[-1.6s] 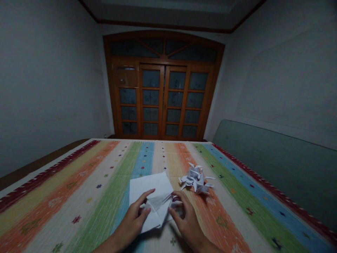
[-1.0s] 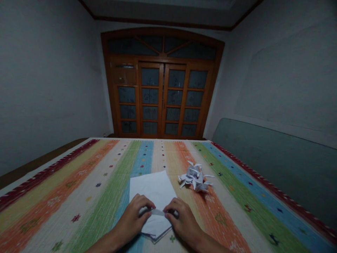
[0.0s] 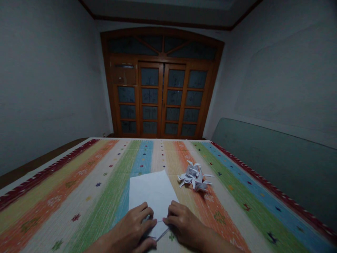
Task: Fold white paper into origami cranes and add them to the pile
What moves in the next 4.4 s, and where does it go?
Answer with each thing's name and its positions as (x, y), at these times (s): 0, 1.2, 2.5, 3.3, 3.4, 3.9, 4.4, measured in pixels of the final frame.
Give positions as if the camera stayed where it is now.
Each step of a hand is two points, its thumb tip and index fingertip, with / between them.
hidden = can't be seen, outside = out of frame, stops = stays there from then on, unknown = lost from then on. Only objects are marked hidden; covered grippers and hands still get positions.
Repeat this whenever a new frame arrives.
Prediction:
folded white paper crane: (158, 228) (159, 227) (160, 228) (157, 227) (157, 228) (158, 226) (159, 220)
left hand: (154, 244)/(157, 230) (154, 227)/(156, 233) (152, 228)/(155, 235) (148, 215)/(154, 217) (149, 215)/(154, 217) (151, 219)/(152, 219) (150, 219)/(159, 201)
right hand: (168, 222)/(166, 226) (167, 224)/(164, 226) (169, 225)/(166, 229) (170, 217)/(168, 217) stops

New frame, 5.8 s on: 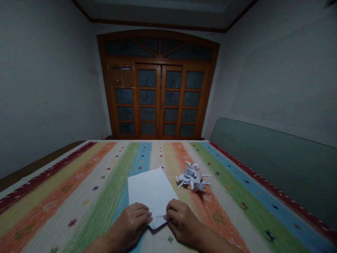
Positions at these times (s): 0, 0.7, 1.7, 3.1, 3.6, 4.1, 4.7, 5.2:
left hand: (148, 218)/(154, 223) (152, 231)/(153, 231) (150, 223)/(149, 221) (152, 220)/(158, 215) (154, 220)/(161, 222) (156, 221)/(162, 223) (155, 226)/(160, 227) (155, 217)/(159, 218)
right hand: (167, 219)/(166, 223) (165, 225)/(165, 226) (168, 222)/(163, 211) (167, 219)/(161, 218) (171, 222)/(161, 223) (175, 220)/(171, 221) (177, 223)/(178, 227) (170, 219)/(172, 223)

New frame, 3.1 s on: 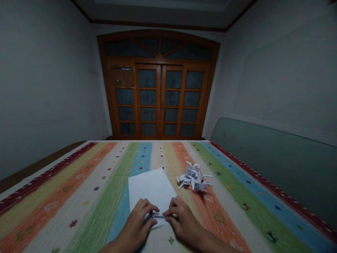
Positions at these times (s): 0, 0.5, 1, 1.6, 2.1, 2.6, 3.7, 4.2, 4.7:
left hand: (153, 221)/(159, 215) (155, 221)/(162, 223) (156, 221)/(162, 224) (156, 226)/(161, 228) (156, 217)/(159, 218) (154, 215)/(158, 217) (153, 222)/(159, 213) (153, 219)/(160, 217) (148, 222)/(159, 211)
right hand: (167, 220)/(162, 218) (172, 222)/(162, 223) (176, 220)/(172, 222) (178, 223)/(179, 228) (171, 219)/(173, 224) (171, 217)/(170, 220) (168, 222)/(162, 215) (163, 220)/(161, 215) (167, 217)/(158, 212)

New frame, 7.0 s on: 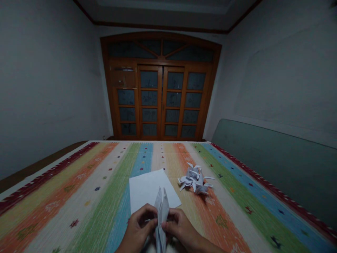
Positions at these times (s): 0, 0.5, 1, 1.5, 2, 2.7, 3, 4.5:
folded white paper crane: (162, 216) (160, 217) (161, 217) (165, 224) (163, 221) (160, 218) (160, 218) (161, 224)
left hand: (162, 220)/(157, 221) (161, 216)/(157, 219) (161, 216)/(157, 207) (163, 225)/(162, 216) (161, 221)/(159, 216) (157, 220)/(158, 211) (158, 221)/(159, 210) (160, 219)/(160, 219)
right hand: (160, 226)/(155, 224) (158, 224)/(156, 224) (162, 213)/(165, 207) (168, 205)/(172, 210) (165, 212)/(170, 196) (168, 222)/(162, 214) (167, 225)/(162, 212) (161, 218)/(161, 218)

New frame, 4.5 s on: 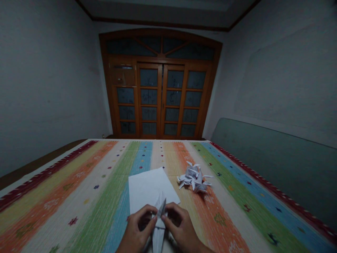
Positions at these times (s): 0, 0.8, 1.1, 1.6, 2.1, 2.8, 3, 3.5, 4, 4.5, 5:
folded white paper crane: (160, 221) (160, 222) (161, 221) (160, 222) (160, 222) (159, 221) (159, 221) (159, 220) (156, 214) (159, 223) (159, 216)
left hand: (159, 217)/(159, 217) (160, 217)/(163, 220) (159, 222)/(162, 222) (156, 223)/(160, 228) (156, 220)/(158, 222) (161, 226)/(160, 232) (161, 227)/(160, 234) (157, 217)/(157, 217) (156, 216)/(150, 202) (156, 220)/(157, 222) (154, 222)/(157, 219)
right hand: (160, 216)/(160, 216) (162, 218)/(159, 223) (162, 220)/(161, 223) (162, 220)/(162, 223) (166, 225)/(161, 227) (162, 223)/(161, 226) (162, 223)/(160, 226) (163, 218)/(159, 214) (165, 220)/(161, 208) (164, 223)/(163, 221) (163, 223)/(162, 224)

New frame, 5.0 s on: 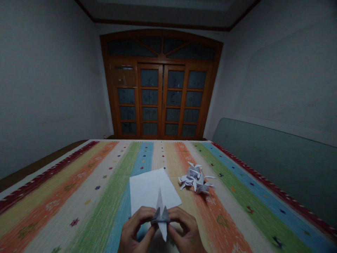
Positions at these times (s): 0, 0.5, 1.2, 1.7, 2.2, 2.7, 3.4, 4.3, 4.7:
folded white paper crane: (161, 217) (159, 216) (159, 224) (158, 227) (160, 226) (162, 231) (161, 220) stops
left hand: (156, 223)/(158, 221) (159, 221)/(158, 218) (160, 235)/(156, 218) (161, 240)/(160, 229) (161, 237)/(157, 218) (167, 245)/(159, 227) (162, 229)/(158, 218) (163, 226)/(158, 216) (163, 224)/(160, 218)
right hand: (165, 224)/(164, 226) (161, 226)/(163, 225) (165, 219)/(163, 222) (162, 229)/(166, 231) (162, 230)/(159, 228) (165, 228)/(162, 235) (172, 212)/(166, 206) (168, 214)/(167, 218) (168, 213)/(168, 217)

